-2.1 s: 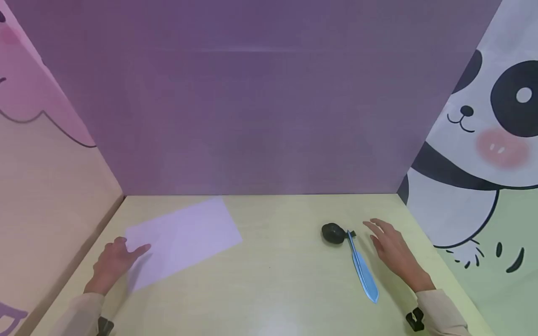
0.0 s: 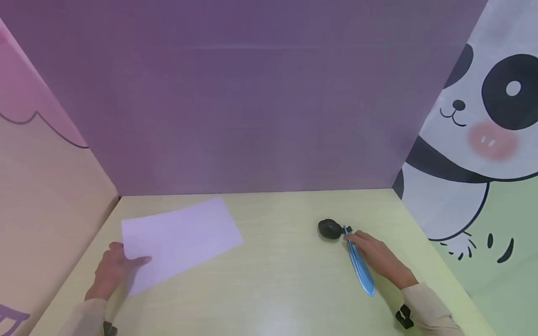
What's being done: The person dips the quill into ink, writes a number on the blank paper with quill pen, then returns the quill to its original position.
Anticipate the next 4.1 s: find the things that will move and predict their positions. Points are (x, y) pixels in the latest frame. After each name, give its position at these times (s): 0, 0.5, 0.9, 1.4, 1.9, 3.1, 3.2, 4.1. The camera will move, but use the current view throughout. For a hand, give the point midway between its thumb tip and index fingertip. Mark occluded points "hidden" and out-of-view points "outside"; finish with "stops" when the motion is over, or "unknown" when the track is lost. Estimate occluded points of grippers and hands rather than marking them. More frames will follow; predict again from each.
white sheet of paper: (183, 241) (185, 242) (188, 244) (189, 242) (191, 243) (191, 243) (191, 244) (199, 245)
blue feather quill pen: (358, 262) (357, 262) (355, 263) (344, 256) (342, 229) (344, 210) (343, 210) (352, 213)
right hand: (340, 240) (338, 239) (338, 239) (337, 234) (333, 227) (324, 225) (324, 224) (329, 224)

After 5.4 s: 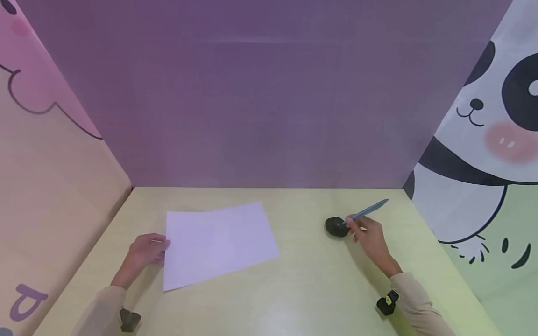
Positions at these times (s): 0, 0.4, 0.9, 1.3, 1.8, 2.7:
white sheet of paper: (220, 244) (225, 246) (230, 248) (233, 248) (237, 249) (243, 251)
left hand: (163, 239) (168, 239) (174, 240) (176, 242) (181, 241) (187, 242)

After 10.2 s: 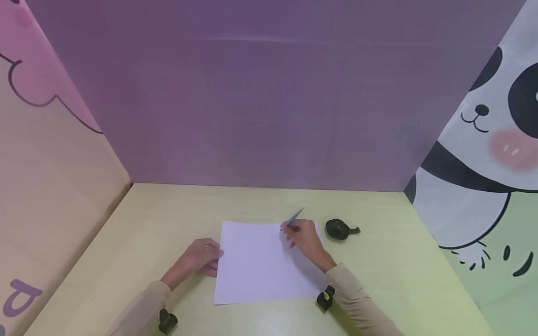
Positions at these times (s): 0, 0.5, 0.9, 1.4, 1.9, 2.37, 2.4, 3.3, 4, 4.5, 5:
blue feather quill pen: (292, 219) (287, 222) (283, 225) (281, 226) (281, 226) (280, 226) (280, 227) (279, 232) (281, 239) (285, 243) (288, 245)
right hand: (274, 226) (272, 228) (269, 229) (265, 232) (264, 235) (263, 238) (263, 238) (262, 245) (264, 254) (266, 257) (269, 259)

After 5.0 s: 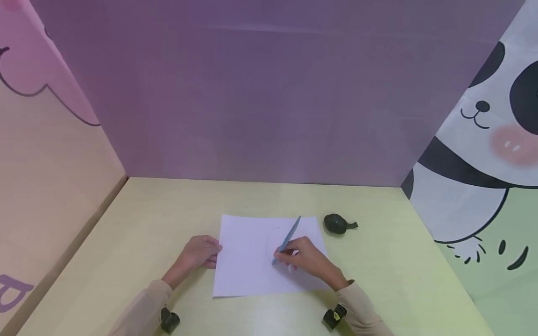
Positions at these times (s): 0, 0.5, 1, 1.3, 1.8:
right hand: (268, 254) (272, 256) (276, 258) (278, 258) (281, 255)

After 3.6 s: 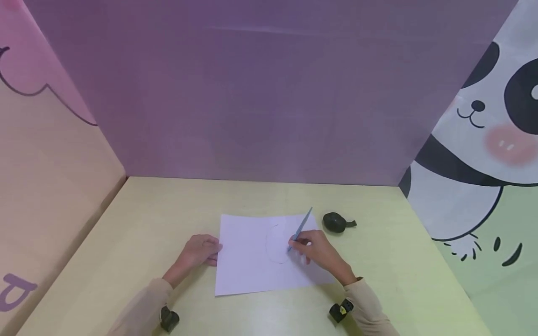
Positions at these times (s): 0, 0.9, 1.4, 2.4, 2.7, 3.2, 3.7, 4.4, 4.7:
blue feather quill pen: (299, 230) (297, 227) (295, 225) (292, 226) (290, 226) (288, 226) (286, 227) stops
right hand: (282, 243) (281, 238) (278, 236) (274, 236) (272, 237) (269, 237) (267, 237) (263, 240) (263, 240)

